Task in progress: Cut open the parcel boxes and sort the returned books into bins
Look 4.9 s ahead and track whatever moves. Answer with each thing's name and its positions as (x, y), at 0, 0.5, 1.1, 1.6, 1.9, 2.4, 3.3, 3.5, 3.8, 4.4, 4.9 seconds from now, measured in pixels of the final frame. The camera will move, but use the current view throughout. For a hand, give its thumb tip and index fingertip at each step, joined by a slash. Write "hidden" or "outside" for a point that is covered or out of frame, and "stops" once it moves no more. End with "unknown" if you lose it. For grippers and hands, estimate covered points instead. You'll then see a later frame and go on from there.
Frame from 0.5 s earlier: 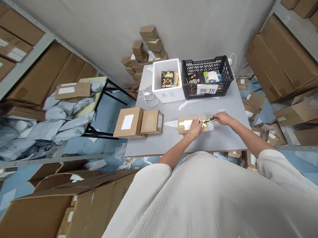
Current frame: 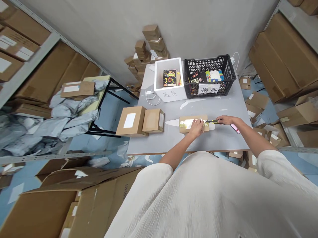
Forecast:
black and yellow utility knife: (213, 121) (212, 121) (212, 120) (216, 124) (219, 122) (216, 125) (215, 125) (215, 125) (217, 121) (222, 125) (222, 125)
left hand: (202, 131)/(204, 124) (202, 131)/(204, 124) (205, 132)/(206, 123) (204, 131)/(205, 123) (204, 128)/(205, 119) (199, 123)/(201, 115) (201, 122)/(202, 116) (200, 122)/(201, 115) (200, 123)/(201, 116) (196, 128)/(195, 121) (186, 131)/(182, 123)
right hand: (216, 124)/(217, 124) (215, 123)/(213, 123) (215, 120)/(213, 120) (216, 125)/(215, 125) (220, 124)/(220, 125) (217, 127)/(214, 123) (216, 128)/(213, 123) (216, 128)/(214, 122) (220, 123)/(219, 118) (224, 129)/(224, 126) (224, 128)/(224, 126)

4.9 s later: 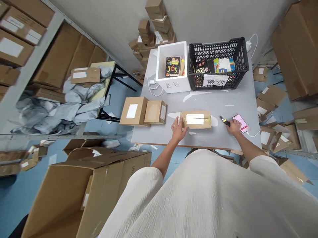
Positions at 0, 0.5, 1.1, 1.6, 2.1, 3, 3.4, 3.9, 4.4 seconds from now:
small taped cardboard box: (196, 120) (200, 118) (202, 118) (202, 123) (203, 120) (204, 119) (202, 120) (203, 120) (200, 120)
translucent white wrapping sheet: hidden hidden hidden (202, 122) (202, 122) (202, 122) (202, 122) (198, 122) (195, 120)
left hand: (187, 126)/(182, 118) (190, 125)/(186, 115) (189, 120)/(190, 121) (190, 132)/(191, 123) (189, 132)/(192, 120) (194, 122)/(193, 114) (184, 122)/(189, 114) (194, 129)/(197, 109) (191, 128)/(192, 109)
right hand: (227, 126)/(228, 123) (215, 120)/(214, 117) (215, 114)/(214, 110) (216, 115)/(214, 111) (216, 109)/(217, 107) (224, 118)/(228, 108) (222, 121)/(220, 118) (201, 125)/(204, 122) (203, 123)/(202, 122)

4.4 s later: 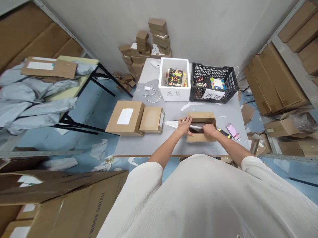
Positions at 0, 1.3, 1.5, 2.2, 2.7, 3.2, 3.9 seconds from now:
small taped cardboard box: (201, 128) (201, 127) (200, 128) (200, 129) (200, 128) (187, 117) (177, 109)
dark-covered book: (199, 128) (221, 109) (216, 113) (216, 119) stops
translucent white wrapping sheet: (198, 128) (221, 109) (216, 113) (217, 120) stops
left hand: (193, 136)/(194, 118) (196, 131)/(197, 125) (196, 133)/(196, 127) (190, 126)/(188, 116) (191, 131)/(190, 127) (177, 121)/(175, 115) (177, 122)/(177, 116)
right hand: (204, 131)/(203, 130) (227, 112)/(227, 111) (219, 119)/(219, 117) (217, 125)/(215, 123) (212, 130)/(212, 126) (200, 118)/(200, 112) (189, 116)/(188, 111)

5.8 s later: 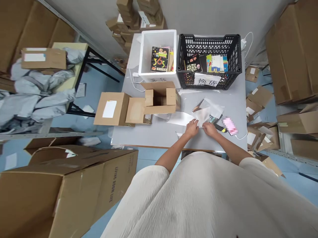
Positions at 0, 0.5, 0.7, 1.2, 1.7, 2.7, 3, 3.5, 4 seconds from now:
translucent white wrapping sheet: (205, 114) (205, 121) (205, 120) (202, 121) (203, 121) (202, 123) (201, 124) (200, 122) (198, 124)
left hand: (197, 127)/(198, 121) (197, 128)/(200, 121) (202, 130)/(208, 124) (193, 134)/(198, 126) (199, 127)/(202, 123) (196, 126)/(197, 118) (197, 124)/(197, 119) (197, 122)/(196, 117) (193, 121)/(195, 118)
right hand: (204, 127)/(202, 127) (212, 124)/(210, 122) (215, 123)/(213, 120) (214, 121)/(212, 118) (222, 113)/(221, 110) (215, 116)/(215, 114) (211, 117)/(215, 115) stops

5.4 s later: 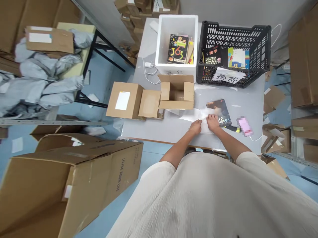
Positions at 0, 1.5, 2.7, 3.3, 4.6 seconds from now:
dark-covered book: (220, 112) (220, 112) (220, 112) (220, 112) (213, 114)
translucent white wrapping sheet: (203, 121) (187, 91) (178, 92) stops
left hand: (199, 127)/(202, 123) (184, 102)/(187, 101) (178, 99)/(180, 98) (181, 99)/(185, 96) (209, 128)/(209, 121)
right hand: (207, 122)/(206, 119) (190, 103)/(187, 101) (184, 99)/(181, 97) (189, 100)/(186, 97) (221, 117)/(220, 114)

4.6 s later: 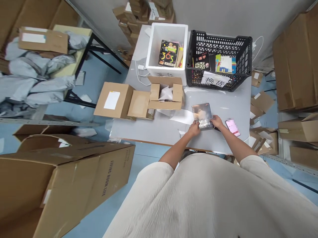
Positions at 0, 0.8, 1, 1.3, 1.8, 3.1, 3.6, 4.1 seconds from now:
dark-covered book: (203, 116) (198, 118) (195, 120) (197, 123) (197, 124) (193, 124) (195, 124) (205, 113)
left hand: (199, 130)/(200, 123) (195, 123)/(196, 121) (187, 125)/(188, 125) (188, 128)/(189, 123) (189, 131)/(189, 124) (186, 131)/(185, 126) (191, 132)/(189, 127) unknown
right hand: (211, 119)/(211, 117) (200, 121)/(200, 124) (200, 126)/(200, 126) (202, 129)/(203, 126) (201, 129)/(203, 130) (198, 132)/(199, 130) (201, 132)/(202, 130) (211, 125)/(211, 125)

